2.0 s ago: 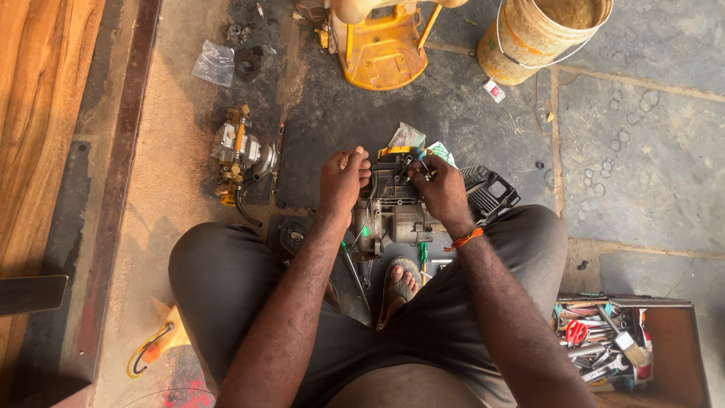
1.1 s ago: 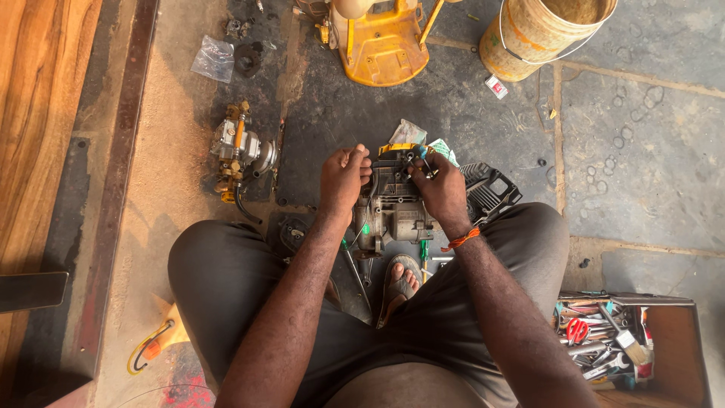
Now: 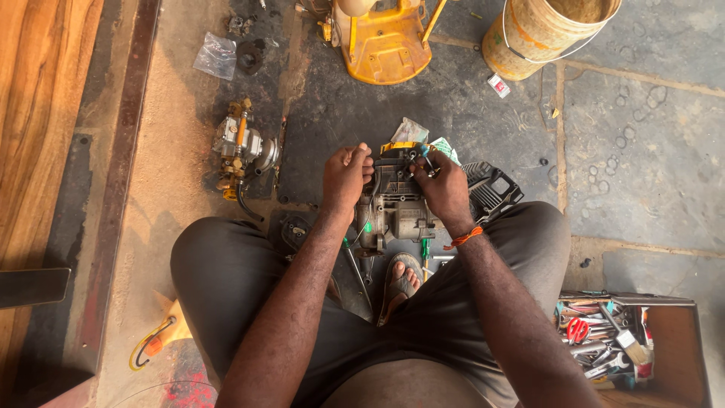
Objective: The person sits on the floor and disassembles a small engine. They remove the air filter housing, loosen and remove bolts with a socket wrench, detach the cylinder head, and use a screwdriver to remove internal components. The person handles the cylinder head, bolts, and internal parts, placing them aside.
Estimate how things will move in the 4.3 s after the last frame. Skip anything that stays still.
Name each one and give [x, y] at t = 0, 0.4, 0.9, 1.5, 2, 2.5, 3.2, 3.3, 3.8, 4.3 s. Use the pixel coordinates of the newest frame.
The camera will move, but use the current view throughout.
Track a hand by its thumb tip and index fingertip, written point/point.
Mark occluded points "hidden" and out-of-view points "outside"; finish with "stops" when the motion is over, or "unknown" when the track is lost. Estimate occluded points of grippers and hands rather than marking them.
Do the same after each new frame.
teal-handled T wrench: [423, 153] [422, 154] [421, 154] [426, 152] [551, 215] hidden hidden hidden [441, 240] [441, 240]
left hand: [363, 148]/[368, 154] [363, 148]/[369, 153] [363, 147]/[369, 154] [379, 147]/[395, 158] [359, 136]/[401, 152] [356, 142]/[360, 165] [377, 159]/[369, 193] [377, 157]/[368, 194] [375, 159]/[369, 191] [369, 173]/[365, 182]
right hand: [412, 170]/[422, 166] [412, 170]/[420, 163] [415, 170]/[419, 161] [416, 172]/[414, 160] [535, 223]/[529, 228] [512, 241]/[508, 243] [421, 165]/[426, 177] [421, 164]/[426, 177] [413, 166]/[415, 167] [409, 160]/[409, 166]

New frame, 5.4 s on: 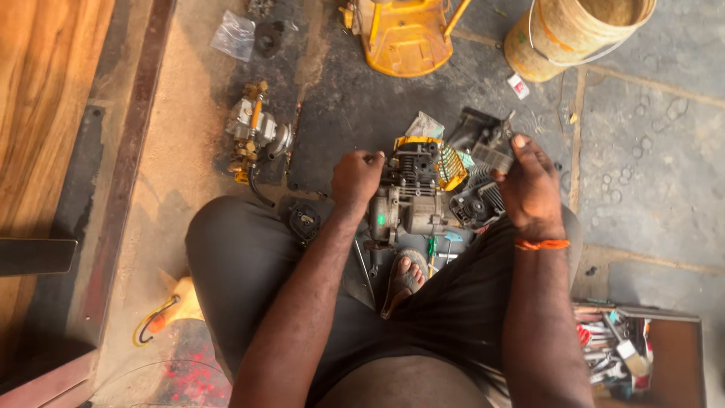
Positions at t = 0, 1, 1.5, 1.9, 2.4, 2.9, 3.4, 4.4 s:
black plastic intake housing with studs: [485, 139] [354, 120] [353, 120] [332, 119] [349, 132] [343, 140] [332, 140] [326, 151]
left hand: [383, 152]/[374, 158] [306, 107]/[327, 121] [314, 107]/[339, 122] [336, 113]/[340, 148] [348, 109]/[354, 164] [356, 112]/[358, 172] [356, 113]/[356, 171] [319, 158]/[319, 171]
right hand: [518, 141]/[508, 138] [436, 169]/[441, 167] [429, 170]/[437, 168] [430, 172]/[436, 170] [431, 171]/[432, 172] [431, 171]/[439, 167] [437, 162]/[441, 165] [507, 154]/[496, 156]

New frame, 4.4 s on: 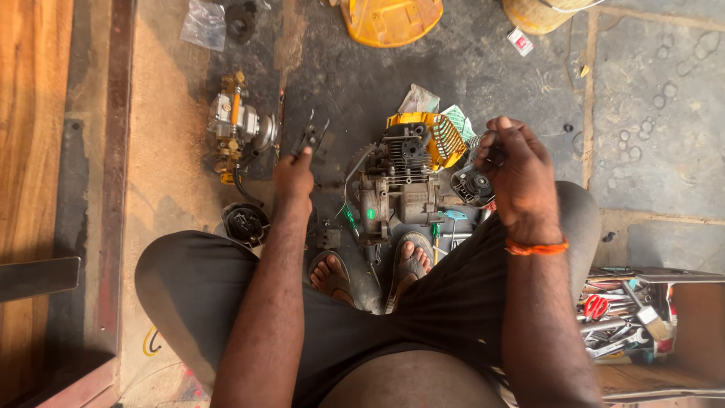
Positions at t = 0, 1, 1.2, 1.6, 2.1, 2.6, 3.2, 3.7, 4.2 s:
black plastic intake housing with studs: [308, 141] [323, 155] [318, 165] stops
left hand: [308, 146]/[310, 159] [317, 186]/[319, 197] [317, 187]/[317, 203] [316, 188]/[316, 190] [331, 204]/[327, 203] [317, 131]/[318, 138] [411, 170]/[387, 162] [397, 165]/[384, 162] [393, 162]/[381, 162]
right hand: [506, 124]/[494, 126] [603, 153]/[580, 163] [613, 168]/[592, 179] [621, 180]/[599, 190] [564, 175]/[551, 171] [453, 156]/[452, 153] [418, 172]/[434, 160] stops

